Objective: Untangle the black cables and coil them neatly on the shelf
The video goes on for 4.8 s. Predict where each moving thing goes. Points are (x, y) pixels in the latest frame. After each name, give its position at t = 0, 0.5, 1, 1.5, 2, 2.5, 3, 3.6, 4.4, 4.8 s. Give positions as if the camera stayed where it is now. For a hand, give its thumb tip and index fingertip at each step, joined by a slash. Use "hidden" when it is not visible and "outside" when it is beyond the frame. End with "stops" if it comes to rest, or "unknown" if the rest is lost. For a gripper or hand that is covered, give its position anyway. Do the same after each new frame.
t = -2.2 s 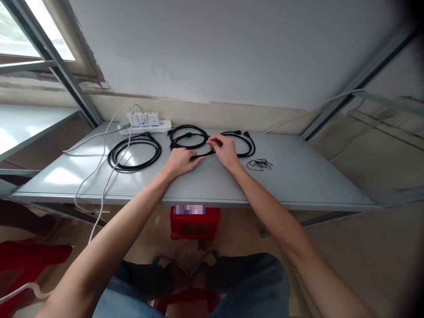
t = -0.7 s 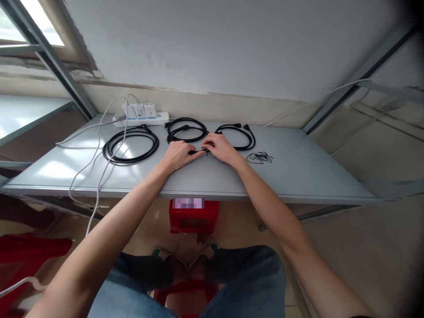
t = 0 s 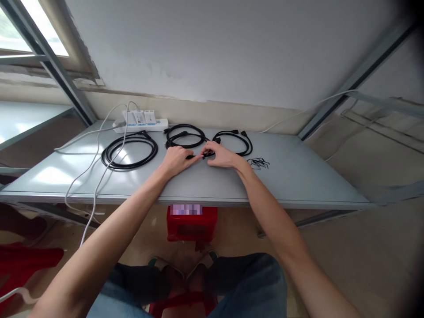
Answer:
black twist tie: (203, 154) (201, 156) (199, 153) (199, 153) (197, 153) stops
left hand: (201, 155)/(190, 163) (200, 155)/(190, 163) (200, 159)/(194, 159) (199, 158)/(199, 159) (199, 157)/(199, 161) (197, 158)/(196, 163) (197, 155)/(196, 157) (194, 156)/(195, 156) (196, 155)/(194, 156) (197, 156)/(197, 159)
right hand: (206, 161)/(202, 158) (200, 155)/(202, 157) (198, 151)/(200, 154) (196, 151)/(200, 154) (191, 151)/(199, 155) (194, 154)/(198, 156) (196, 155)/(199, 155) (192, 157)/(197, 156) stops

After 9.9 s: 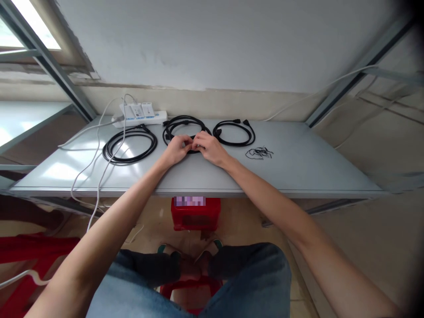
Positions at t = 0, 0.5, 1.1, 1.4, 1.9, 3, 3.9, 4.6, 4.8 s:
black twist tie: (192, 145) (188, 148) (191, 148) (190, 153) (193, 152) (190, 145) (195, 150) stops

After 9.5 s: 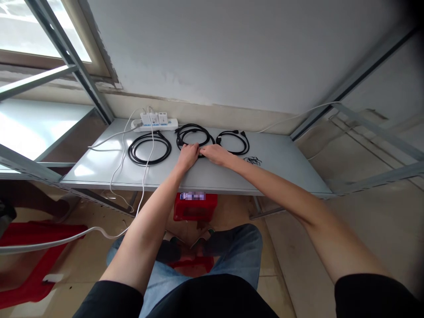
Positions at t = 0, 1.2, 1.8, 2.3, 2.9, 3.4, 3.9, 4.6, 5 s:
left hand: (198, 149)/(199, 150) (199, 148)/(199, 150) (199, 148)/(199, 151) (199, 149)/(199, 151) (198, 163)/(201, 164) (202, 155)/(198, 158) unknown
right hand: (208, 153)/(203, 156) (204, 155)/(204, 157) (217, 152)/(216, 158) (217, 154)/(214, 156) (222, 157)/(219, 149) (222, 159)/(215, 152) (202, 163)/(200, 164) (214, 144)/(214, 147) (213, 154)/(215, 154)

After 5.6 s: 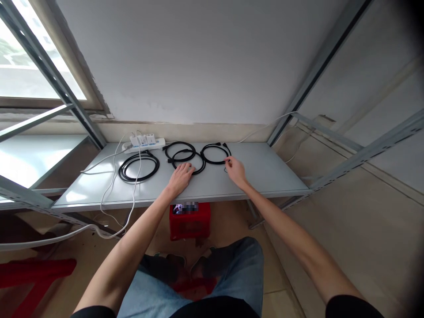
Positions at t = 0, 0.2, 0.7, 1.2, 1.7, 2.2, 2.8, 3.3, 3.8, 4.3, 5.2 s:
black twist tie: hidden hidden (241, 168) (239, 168) (251, 167) (245, 168) (199, 164) (198, 167) (203, 165) (196, 170) (195, 171)
left hand: (188, 175)/(194, 172) (196, 175)/(196, 173) (193, 172)/(194, 174) (194, 172)/(194, 173) (196, 172)/(194, 173) (195, 172)/(193, 173) (194, 174)/(194, 175) stops
right hand: (226, 163)/(223, 162) (245, 164)/(242, 161) (240, 165)/(241, 167) (237, 165)/(240, 170) (255, 161)/(254, 165) (250, 160)/(247, 166) (195, 159)/(199, 164) (196, 163)/(199, 167) (202, 158)/(205, 164) (192, 165)/(195, 170) (193, 165)/(195, 169)

